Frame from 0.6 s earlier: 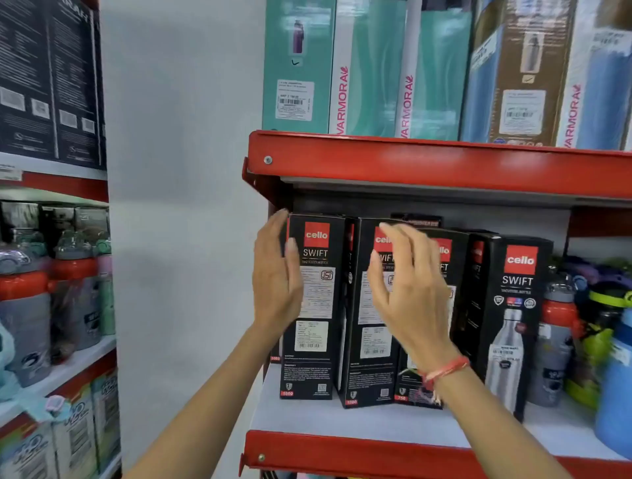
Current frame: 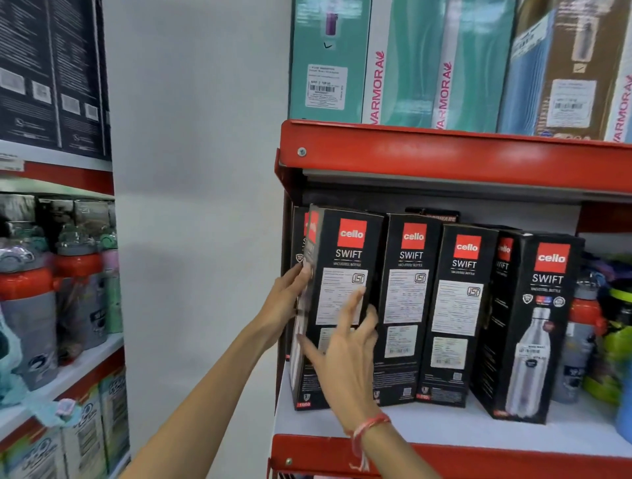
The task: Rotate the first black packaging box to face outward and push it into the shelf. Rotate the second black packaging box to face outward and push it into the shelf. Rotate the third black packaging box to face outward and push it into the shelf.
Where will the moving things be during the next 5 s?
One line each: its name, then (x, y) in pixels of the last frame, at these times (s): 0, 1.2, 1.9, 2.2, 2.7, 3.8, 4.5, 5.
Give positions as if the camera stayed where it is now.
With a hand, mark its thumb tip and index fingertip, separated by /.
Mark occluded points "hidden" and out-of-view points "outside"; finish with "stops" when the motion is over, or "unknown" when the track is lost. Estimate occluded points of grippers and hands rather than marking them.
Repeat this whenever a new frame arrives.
black Cello Swift bottle box: (338, 308) (322, 307) stops
black Cello Swift bottle box: (405, 308) (405, 308) (415, 315) (424, 325) (408, 320) (405, 319) stops
black Cello Swift bottle box: (456, 315) (456, 315) (456, 315) (456, 315) (456, 315) (464, 316) (508, 330) (480, 322)
left hand: (314, 262)/(317, 260) (323, 319)/(291, 265) (376, 330)/(369, 299) (435, 362)/(377, 292) (426, 335)/(375, 274) (403, 332)/(391, 279) (523, 361)/(471, 281) (455, 335)/(438, 287)
right hand: (297, 332)/(363, 289) (344, 303)/(358, 273) (380, 318)/(445, 286) (432, 347)/(458, 283) (419, 303)/(435, 245) (425, 307)/(494, 263) (526, 339)/(562, 243) (486, 321)/(514, 248)

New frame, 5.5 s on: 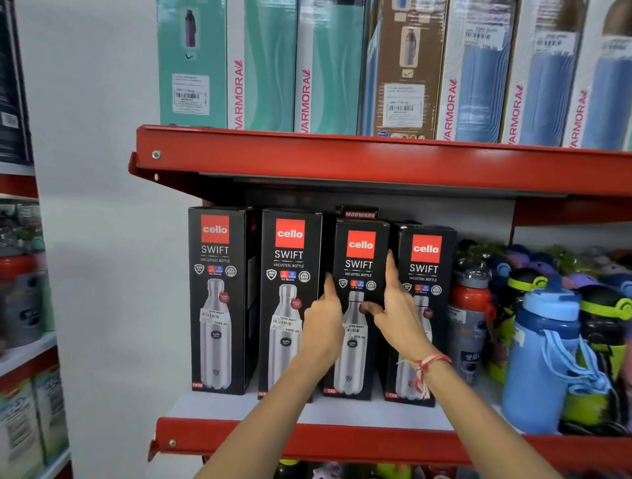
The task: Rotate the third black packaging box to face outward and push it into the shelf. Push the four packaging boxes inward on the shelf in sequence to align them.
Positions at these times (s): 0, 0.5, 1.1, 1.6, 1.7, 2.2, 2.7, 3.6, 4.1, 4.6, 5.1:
black Cello Swift bottle box: (217, 300) (217, 300) (205, 305) (203, 310) stops
black Cello Swift bottle box: (357, 308) (353, 307) (353, 307) (353, 307) (353, 307) (353, 307) (353, 307) (359, 320) stops
black Cello Swift bottle box: (420, 314) (420, 314) (420, 314) (420, 314) (420, 314) (420, 314) (420, 314) (420, 314) (420, 314) (423, 313) (435, 329)
left hand: (326, 317)/(324, 269) (237, 301)/(234, 280) (159, 334)/(175, 310) (151, 354)/(160, 328) (181, 358)/(192, 333) (260, 350)/(259, 333) (239, 387)/(248, 357) (338, 375)/(329, 357) (372, 389)/(364, 361) (417, 348)/(393, 337) (426, 387)/(401, 360)
right hand: (364, 306)/(392, 248) (273, 302)/(273, 272) (200, 346)/(237, 307) (218, 358)/(248, 315) (261, 350)/(283, 315) (290, 360)/(314, 330) (286, 396)/(309, 352) (369, 384)/(384, 348) (414, 388)/(416, 353) (431, 361)/(446, 333) (448, 401)/(462, 357)

